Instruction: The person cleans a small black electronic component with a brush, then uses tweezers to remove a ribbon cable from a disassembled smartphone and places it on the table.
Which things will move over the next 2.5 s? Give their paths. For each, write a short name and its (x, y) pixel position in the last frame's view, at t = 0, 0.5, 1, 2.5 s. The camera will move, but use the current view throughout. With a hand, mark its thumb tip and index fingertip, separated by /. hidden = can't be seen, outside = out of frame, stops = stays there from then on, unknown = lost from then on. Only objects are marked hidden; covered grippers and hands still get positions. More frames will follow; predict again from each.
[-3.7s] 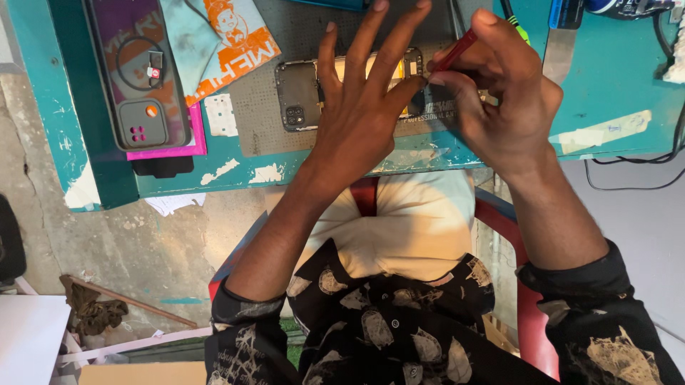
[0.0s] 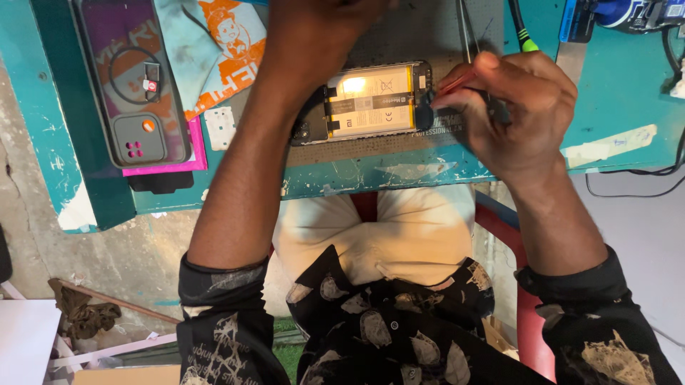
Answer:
red precision screwdriver: (458, 79) (547, 59) (555, 70) (489, 24)
left hand: (388, 4)/outside (430, 58)/(437, 29) (439, 76)/(446, 35) (417, 56)/(447, 4)
right hand: (440, 86)/(489, 65) (499, 66)/(622, 40) (509, 71)/(647, 69) (463, 38)/outside

